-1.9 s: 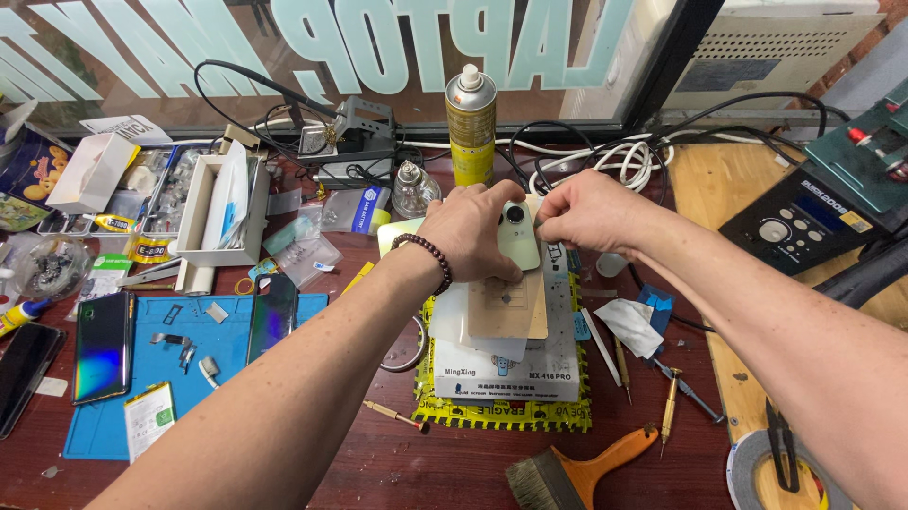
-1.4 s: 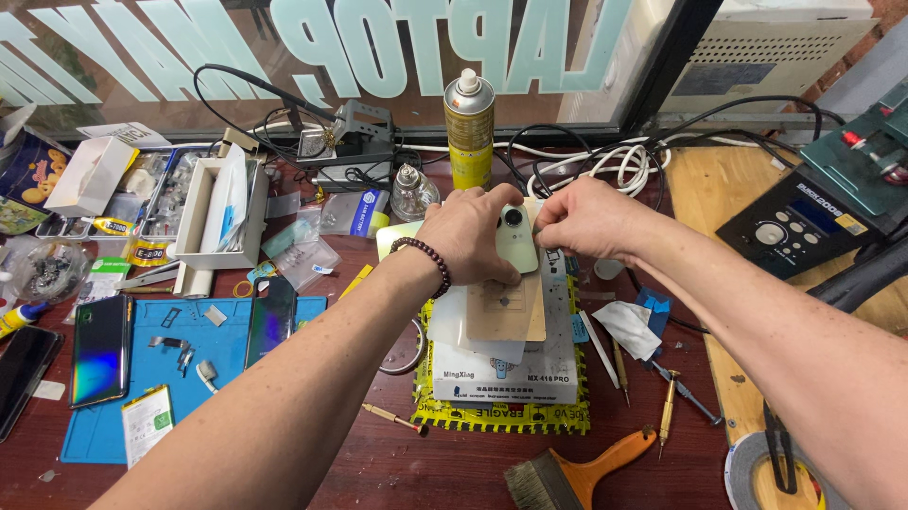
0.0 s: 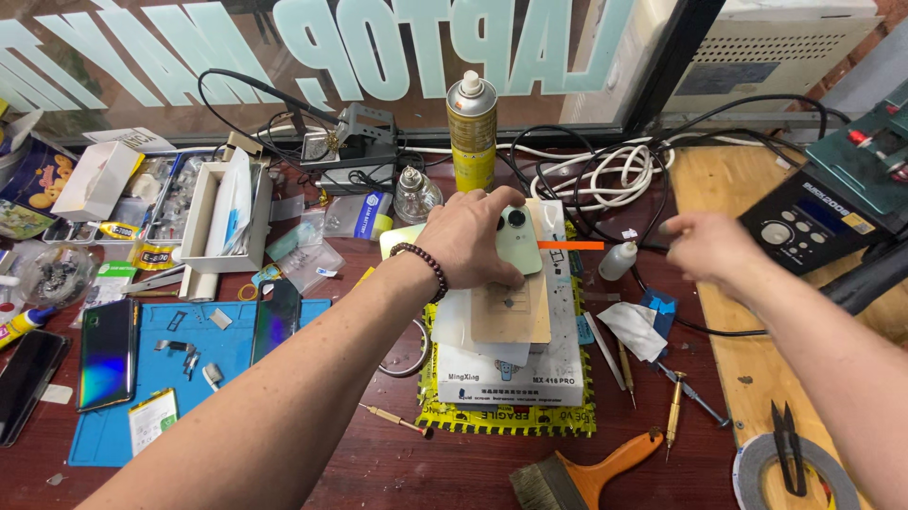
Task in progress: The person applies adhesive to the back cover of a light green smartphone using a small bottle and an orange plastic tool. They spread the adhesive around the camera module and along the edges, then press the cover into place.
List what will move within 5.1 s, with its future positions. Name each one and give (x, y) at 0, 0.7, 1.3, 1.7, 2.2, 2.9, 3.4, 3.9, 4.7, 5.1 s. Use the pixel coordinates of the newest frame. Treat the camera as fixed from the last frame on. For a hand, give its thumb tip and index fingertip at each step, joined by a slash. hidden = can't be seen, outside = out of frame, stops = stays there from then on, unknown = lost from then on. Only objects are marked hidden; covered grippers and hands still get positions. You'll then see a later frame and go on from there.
thin orange plastic tool: (570, 245) (561, 224) (545, 226) (545, 225) (550, 225) (563, 231) (563, 235) hidden hidden hidden
small translucent squeeze bottle: (617, 259) (627, 204) (605, 221) (602, 220) (606, 213) (617, 244) (609, 253) stops
left hand: (517, 284)/(520, 201) (514, 274)/(499, 191) (516, 272)/(500, 191) (518, 271)/(501, 191) (517, 270)/(502, 191) (516, 277)/(508, 199) stops
right hand: (665, 251)/(664, 224) (618, 224)/(618, 184) (601, 234)/(592, 202) (599, 234)/(591, 203) (608, 223)/(601, 184) (606, 259)/(633, 231) (635, 195)/(626, 181) (538, 239)/(536, 242) (542, 235)/(544, 239) (544, 237)/(543, 237)

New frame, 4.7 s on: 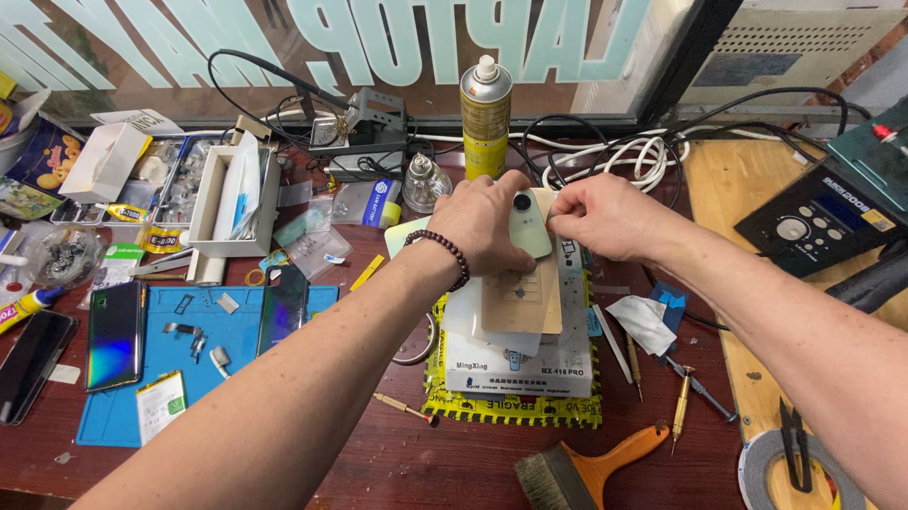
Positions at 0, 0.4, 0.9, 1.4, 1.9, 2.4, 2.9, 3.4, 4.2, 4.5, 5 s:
light green smartphone: (526, 229) (527, 229) (527, 230) (525, 230) (526, 230) (524, 231) (494, 266) (505, 272) (517, 278) stops
left hand: (528, 270)/(522, 188) (527, 269)/(522, 191) (528, 269)/(522, 192) (529, 270)/(522, 191) (528, 270)/(520, 191) (528, 270)/(517, 192) (529, 215)/(521, 210) (529, 220)/(489, 181) (554, 266)/(493, 183) stops
right hand: (555, 226)/(556, 230) (555, 228)/(554, 229) (558, 237)/(557, 236) (558, 242)/(560, 246) (560, 248)/(561, 253) (554, 252)/(554, 260) (563, 206)/(555, 201) (553, 209)/(548, 203) (548, 210)/(546, 205) (552, 211)/(546, 206) (551, 214)/(551, 211)

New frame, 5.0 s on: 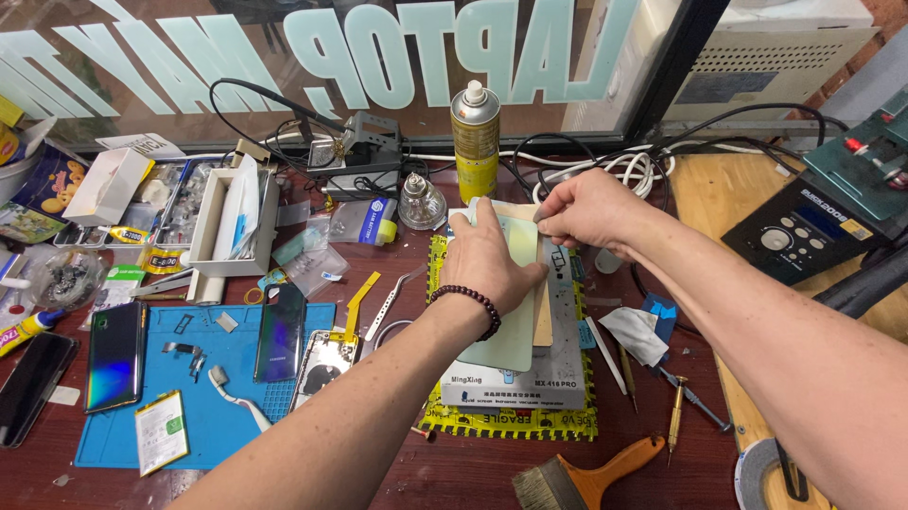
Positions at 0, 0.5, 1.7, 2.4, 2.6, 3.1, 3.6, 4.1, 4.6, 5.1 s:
light green smartphone: (506, 293) (508, 294) (508, 294) (507, 294) (507, 295) (508, 296) (507, 295) (507, 295) (502, 294) (509, 235)
left hand: (542, 275)/(481, 204) (542, 276)/(483, 205) (544, 278)/(485, 207) (545, 280)/(484, 208) (544, 279)/(483, 206) (545, 278)/(483, 206) (545, 278)/(484, 208) (546, 277)/(485, 210) (524, 266)/(478, 198) (509, 186)/(487, 179)
right hand: (541, 229)/(541, 226) (544, 229)/(543, 227) (543, 231)/(544, 234) (544, 239)/(545, 240) (545, 242)/(544, 244) (543, 247)/(545, 250) (542, 252)/(544, 256) (544, 260)/(544, 263) (542, 264)/(542, 266) (551, 210)/(553, 214)

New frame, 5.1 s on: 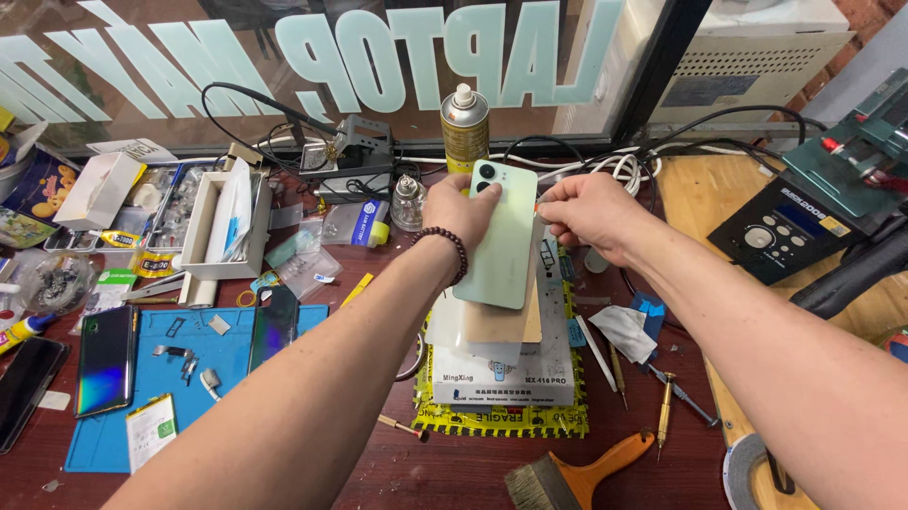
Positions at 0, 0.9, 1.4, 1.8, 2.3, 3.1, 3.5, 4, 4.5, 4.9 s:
left hand: (497, 187)/(477, 181) (523, 259)/(454, 189) (524, 258)/(457, 190) stops
right hand: (539, 211)/(541, 215) (533, 222)/(533, 221) (534, 228)/(532, 227) (534, 230)/(532, 228) (533, 234)/(534, 231) (533, 242)/(534, 240) (532, 246)/(534, 246) (532, 253)/(532, 252) (532, 258)/(532, 257) (531, 262)/(532, 260)

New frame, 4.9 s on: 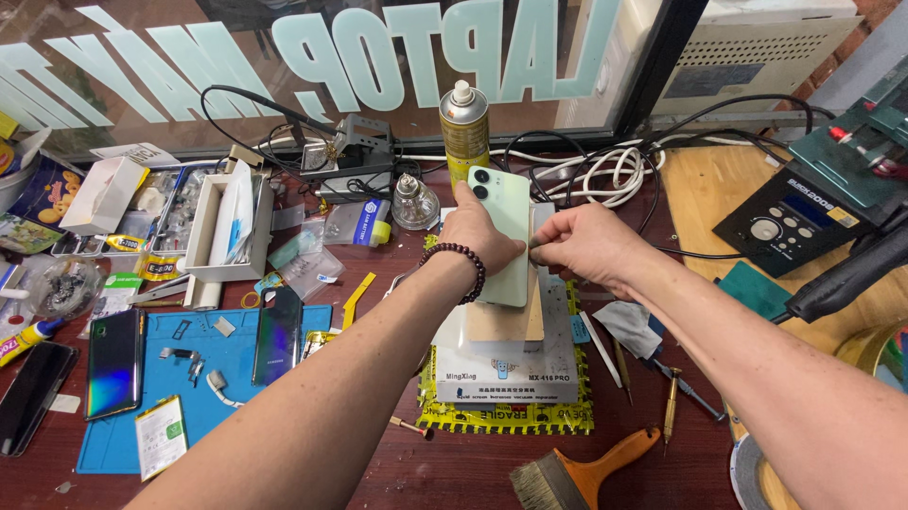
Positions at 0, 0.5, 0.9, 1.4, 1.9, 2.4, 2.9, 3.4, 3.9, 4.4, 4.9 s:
light green smartphone: (502, 234) (503, 234) (503, 234) (503, 233) (502, 234) (502, 233) (502, 234) (502, 233) (471, 223) (459, 237) (459, 235)
small translucent squeeze bottle: (601, 249) (601, 249) (601, 249) (601, 249) (601, 249) (601, 249) (601, 249) (601, 249) (601, 249) (610, 214) (563, 234)
left hand: (521, 250)/(460, 190) (521, 249)/(460, 191) (521, 250)/(458, 189) (522, 250)/(459, 189) (522, 249)/(460, 190) (522, 249)/(461, 192) (523, 249)/(458, 190) (520, 249)/(459, 189) (468, 221)/(470, 208) (453, 239)/(455, 220) (453, 236)/(454, 214)
right hand: (532, 257)/(533, 255) (533, 260)/(533, 259) (532, 265)/(534, 262) (531, 272)/(533, 269) (531, 281)/(531, 278) (532, 287)/(530, 287) (533, 296)/(530, 293) (530, 297)/(529, 294) (634, 216)/(631, 200) (624, 216)/(632, 186) (574, 251)/(577, 224)

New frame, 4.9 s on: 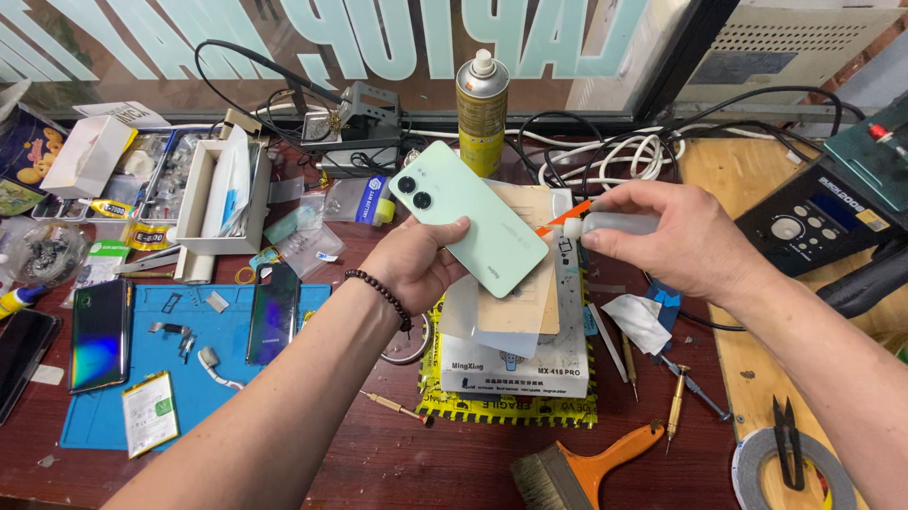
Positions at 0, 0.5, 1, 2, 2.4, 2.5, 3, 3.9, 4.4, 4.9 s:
light green smartphone: (470, 218) (468, 217) (469, 216) (461, 203) (462, 192) (462, 190) (480, 186) stops
thin orange plastic tool: (563, 218) (563, 217) (562, 218) (556, 224) (549, 235) (547, 235) hidden hidden hidden hidden
small translucent squeeze bottle: (613, 227) (613, 229) (612, 230) (638, 217) (619, 243) (619, 243) hidden hidden hidden hidden
left hand: (463, 220)/(464, 196) (463, 218)/(463, 194) (462, 217)/(462, 194) (468, 211)/(467, 184) (469, 181)/(463, 170) (473, 176)/(464, 166) (498, 168)/(478, 164) (498, 169)/(478, 163) (497, 168)/(478, 163) (486, 164)/(471, 161)
right hand: (593, 242)/(596, 213) (592, 243)/(599, 217) (589, 244)/(596, 218) (638, 218)/(643, 192) (644, 235)/(663, 191) (648, 209)/(653, 183) (543, 235)/(546, 232) (544, 237)/(546, 234) (544, 244)/(546, 242) (545, 243)/(547, 230)

